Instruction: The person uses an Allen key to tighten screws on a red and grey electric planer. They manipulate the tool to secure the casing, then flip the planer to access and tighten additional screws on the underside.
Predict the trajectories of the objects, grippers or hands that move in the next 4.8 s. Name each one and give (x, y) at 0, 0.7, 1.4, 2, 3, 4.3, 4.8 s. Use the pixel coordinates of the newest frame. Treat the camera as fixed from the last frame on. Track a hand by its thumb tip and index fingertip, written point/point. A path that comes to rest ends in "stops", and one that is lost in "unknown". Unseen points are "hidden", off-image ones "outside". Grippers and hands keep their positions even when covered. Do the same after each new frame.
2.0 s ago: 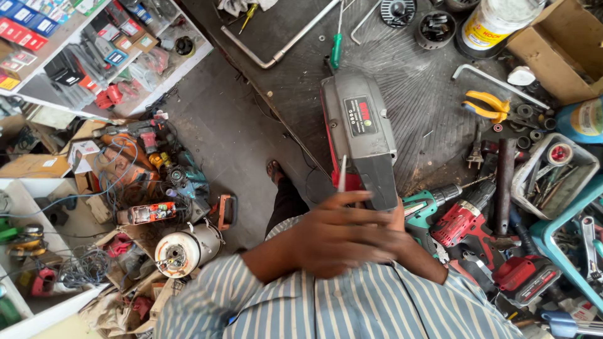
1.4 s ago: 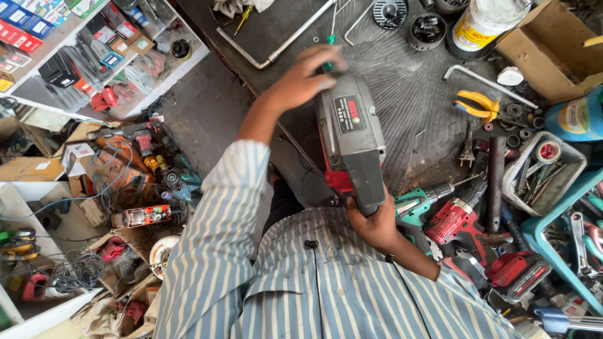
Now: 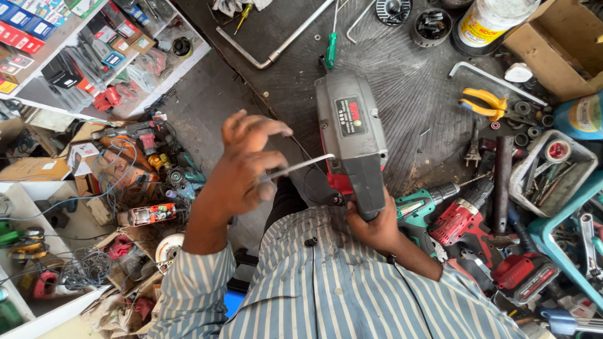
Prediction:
red and grey electric planer: (351, 139) (352, 142) (349, 138) (350, 126) (349, 137) (351, 139) (350, 145)
silver Allen key: (300, 166) (374, 195) (303, 131) (400, 177) (394, 164) (387, 167) (344, 107)
left hand: (265, 191)/(279, 173) (363, 208)/(383, 176) (290, 113)/(279, 108) (371, 209)/(381, 180) (371, 179)/(385, 168) (343, 170)/(335, 145) (338, 141)/(322, 133)
right hand: (351, 204)/(357, 189) (349, 205)/(355, 182) (350, 205)/(355, 187) (351, 203)/(352, 183) (349, 204)/(356, 187) (349, 205)/(355, 191) (397, 191)/(422, 170)

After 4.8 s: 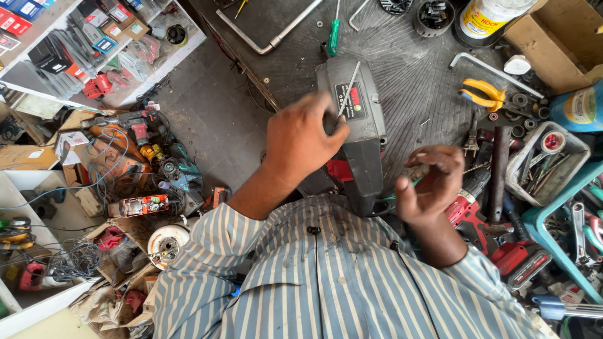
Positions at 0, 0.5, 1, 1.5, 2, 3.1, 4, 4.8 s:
silver Allen key: (349, 91) (313, 128) (312, 135) (295, 114) (317, 89) (324, 91) (328, 63) (351, 54)
left hand: (342, 125)/(326, 117) (297, 126)/(295, 122) (287, 135)/(288, 132) (309, 121)/(306, 113) (334, 125)/(327, 111) (353, 147)/(342, 100) (284, 105)/(292, 103) (339, 73)/(339, 55)
right hand: (401, 175)/(426, 154) (369, 138)/(368, 132) (369, 132)/(369, 129) (356, 113)/(359, 101) (315, 105)/(329, 65) (324, 113)/(323, 100) (328, 60)/(327, 50) (351, 42)/(361, 41)

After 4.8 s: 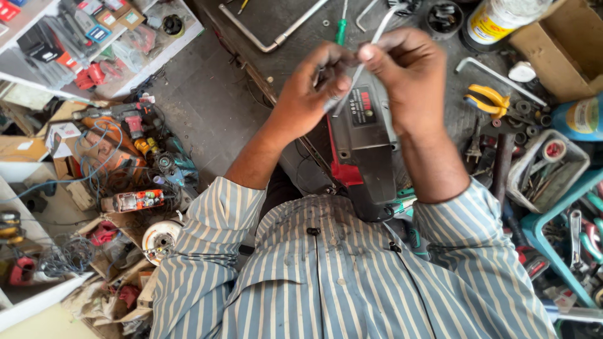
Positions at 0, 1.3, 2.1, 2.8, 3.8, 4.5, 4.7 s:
silver Allen key: (364, 60) (325, 106) (308, 89) (313, 103) (292, 124) (364, 170) (389, 144)
left hand: (352, 80)/(351, 61) (324, 112)/(332, 99) (328, 110)/(329, 99) (331, 114)/(321, 106) (267, 137)/(254, 159) (358, 188)/(367, 146) (397, 175)/(400, 137)
right hand: (364, 48)/(374, 47) outside/(468, 3) (357, 191)/(370, 176) (361, 191)/(404, 174) (339, 196)/(345, 187) (355, 196)/(357, 188) (351, 202)/(354, 190)

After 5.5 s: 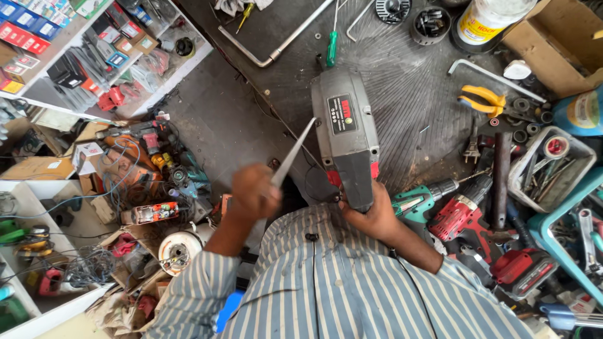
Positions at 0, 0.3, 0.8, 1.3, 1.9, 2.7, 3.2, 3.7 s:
silver Allen key: (294, 153) (362, 153) (314, 98) (342, 165) (317, 99) (376, 120) (295, 105) hidden
left hand: (279, 183)/(274, 182) (378, 168)/(368, 147) (323, 70)/(321, 49) (349, 220)/(355, 157) (315, 89)/(307, 56) (352, 142)/(372, 134) (289, 117)/(280, 96) (345, 180)/(366, 164)

